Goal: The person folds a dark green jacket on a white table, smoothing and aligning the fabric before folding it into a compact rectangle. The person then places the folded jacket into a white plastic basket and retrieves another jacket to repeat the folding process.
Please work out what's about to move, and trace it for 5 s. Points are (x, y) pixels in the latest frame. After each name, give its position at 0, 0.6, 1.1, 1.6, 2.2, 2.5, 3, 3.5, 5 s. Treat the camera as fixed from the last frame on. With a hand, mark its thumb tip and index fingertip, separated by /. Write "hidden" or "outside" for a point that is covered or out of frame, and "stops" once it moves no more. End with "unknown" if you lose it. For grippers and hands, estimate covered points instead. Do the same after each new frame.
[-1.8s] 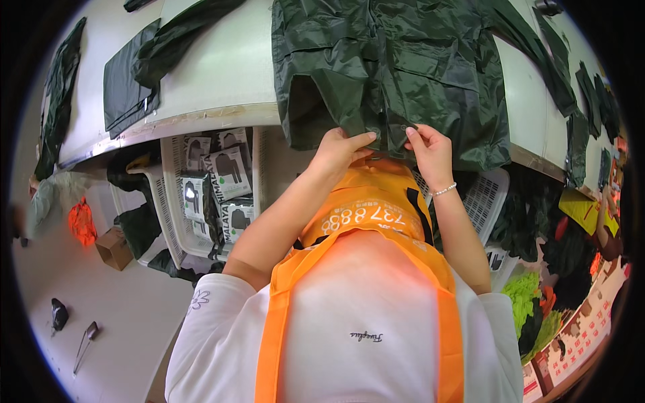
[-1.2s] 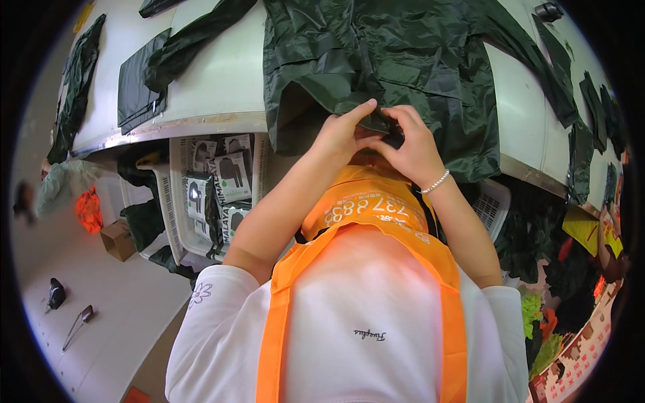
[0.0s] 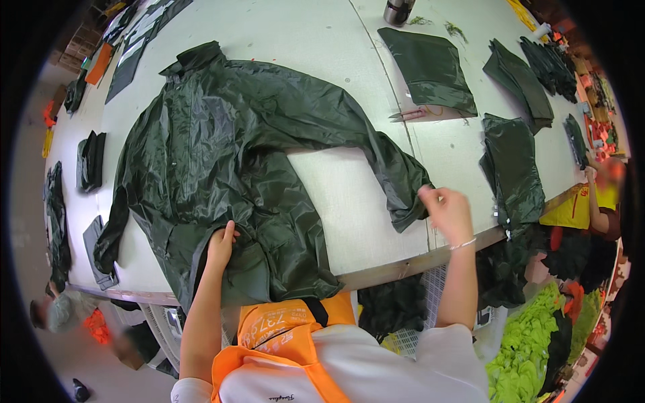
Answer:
dark green jacket: (227, 176) (227, 216) (223, 217) (214, 232) (220, 228) (205, 236) (202, 238) (204, 236) (195, 239)
small pink thread snips: (411, 114) (424, 110) (277, 235) (274, 235) (275, 231) (254, 261) (253, 264) (247, 272) (454, 154)
left hand: (232, 222)/(236, 238) (238, 214)/(245, 229) (246, 248)/(247, 237) (208, 240)/(212, 239) (213, 337)/(204, 340) (222, 285)/(225, 273) (214, 268)/(222, 271) (222, 262)/(224, 269) (223, 198)/(215, 181)
right hand: (425, 190)/(434, 189) (428, 111)/(427, 110) (266, 244)/(275, 240) (266, 242)/(277, 238) (267, 241)/(275, 235) (250, 262)/(238, 250) (246, 267)/(241, 263) (247, 271)/(251, 263) (243, 288)/(230, 258)

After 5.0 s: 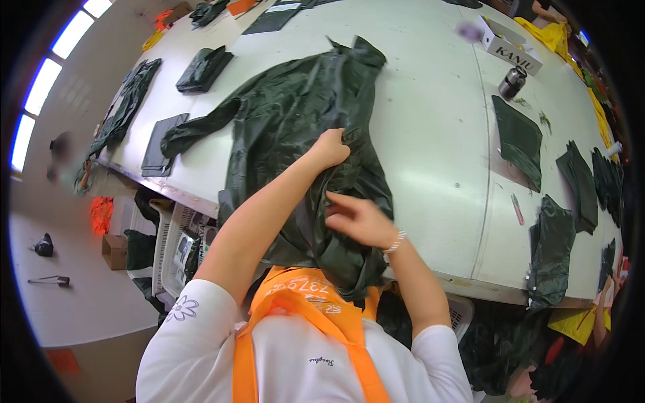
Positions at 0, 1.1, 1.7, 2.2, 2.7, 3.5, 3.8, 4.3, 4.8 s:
dark green jacket: (307, 161) (194, 311) (238, 208) (278, 157) (286, 147) (301, 125) (291, 124) (274, 129) (293, 148)
left hand: (348, 147)/(345, 133) (135, 306)/(130, 306) (167, 250)/(169, 244) (213, 157)/(211, 160) (230, 135)/(220, 109) (247, 57)/(247, 65) (235, 74)/(223, 64) (226, 132)/(216, 118) (213, 161)/(211, 165)
right hand: (331, 218)/(329, 193) (337, 368)/(346, 356) (356, 8)/outside (362, 157)/(368, 136) (406, 117)/(409, 125) (470, 93)/(472, 105) (455, 107)/(474, 116) (352, 146)/(361, 128) (424, 234)/(429, 244)

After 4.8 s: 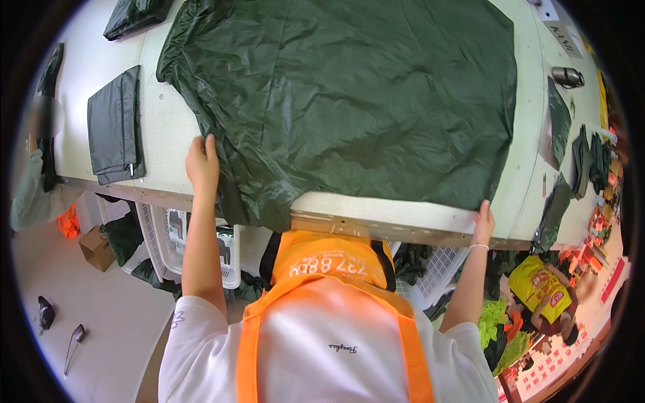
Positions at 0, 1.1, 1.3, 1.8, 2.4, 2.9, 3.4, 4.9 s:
dark green jacket: (348, 101) (363, 101) (350, 109) (363, 127) (380, 60) (381, 89) (367, 100) (401, 95)
left hand: (210, 137)/(206, 143) (216, 193)/(199, 200) (210, 210)/(215, 210) (212, 231)/(219, 235) (201, 96)/(189, 93) (211, 145)/(193, 149) (207, 146)/(196, 138) unknown
right hand: (485, 202)/(481, 204) (485, 207)/(485, 203) (490, 206)/(496, 199) (469, 243)/(473, 239) (511, 132)/(501, 131) (505, 160)/(519, 161) (390, 202)/(381, 177) (521, 180)/(515, 181)

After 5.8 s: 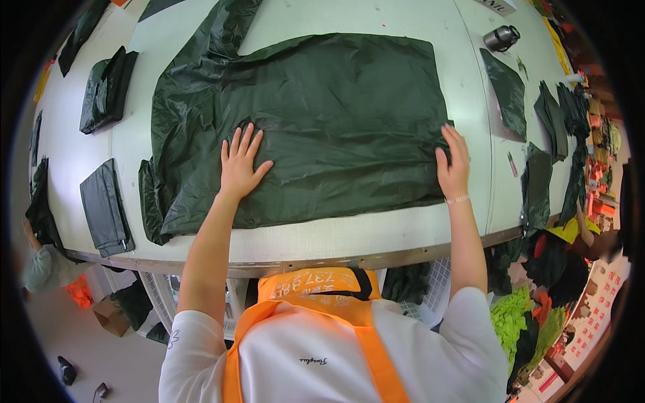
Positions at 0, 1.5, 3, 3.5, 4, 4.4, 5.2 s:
dark green jacket: (307, 131) (291, 131) (295, 166) (289, 181) (250, 193) (240, 187) (277, 202)
left hand: (270, 160)/(261, 130) (215, 51)/(195, 55) (207, 214)/(191, 197) (215, 246)/(210, 230) (221, 244)/(215, 226) (226, 245)/(218, 229) (172, 167)/(157, 150)
right hand: (433, 151)/(436, 139) (370, 49)/(375, 45) (425, 185)/(424, 182) (417, 205)/(422, 204) (159, 171)/(177, 161) (195, 119)/(197, 97) unknown

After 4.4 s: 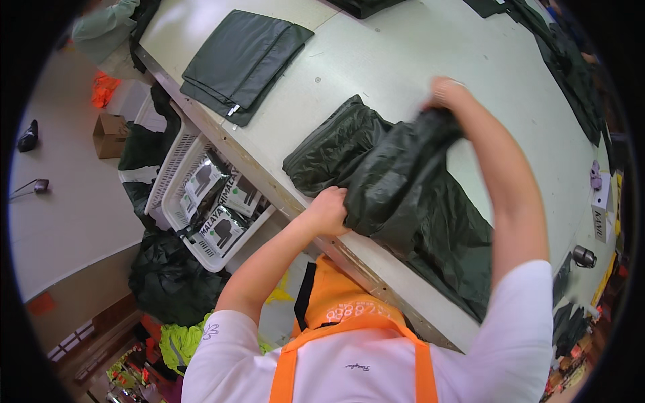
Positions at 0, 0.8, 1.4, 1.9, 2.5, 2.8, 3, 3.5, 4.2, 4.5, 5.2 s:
dark green jacket: (413, 201) (436, 245) (413, 223) (449, 241) (449, 235) (443, 233) (452, 241) (432, 216) (429, 217) (426, 212) (420, 208)
left hand: (349, 225)/(356, 207) (385, 123)/(395, 98) (415, 177)/(427, 144) (381, 161)/(389, 127) (441, 259)/(471, 234) (459, 290)/(483, 270) (463, 290)/(486, 273) (465, 215)/(451, 218) (456, 226)/(454, 226) (457, 223)/(454, 222) (456, 199)/(449, 202)

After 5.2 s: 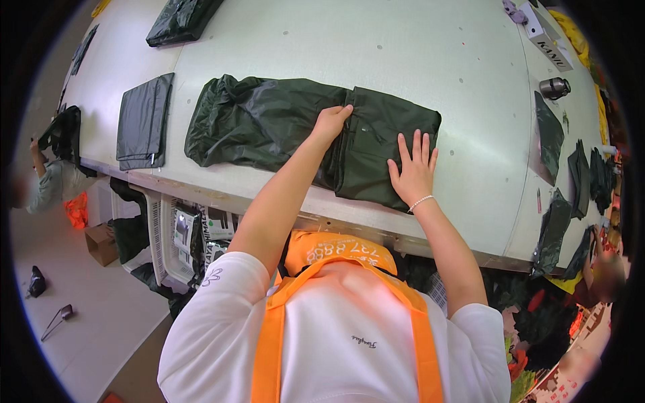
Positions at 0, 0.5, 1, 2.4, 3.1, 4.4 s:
dark green jacket: (317, 136) (315, 137) (305, 126) (369, 121) (378, 144) (362, 159)
left hand: (350, 108)/(351, 115) (355, 116)/(354, 124) (356, 111)/(348, 113) (372, 178)/(374, 168) (384, 105)/(385, 70) (327, 200)/(292, 181)
right hand: (391, 158)/(399, 134) (369, 112)/(371, 109) (375, 144)/(376, 117) (411, 126)/(394, 117) (442, 143)/(443, 130) (411, 190)/(410, 180)

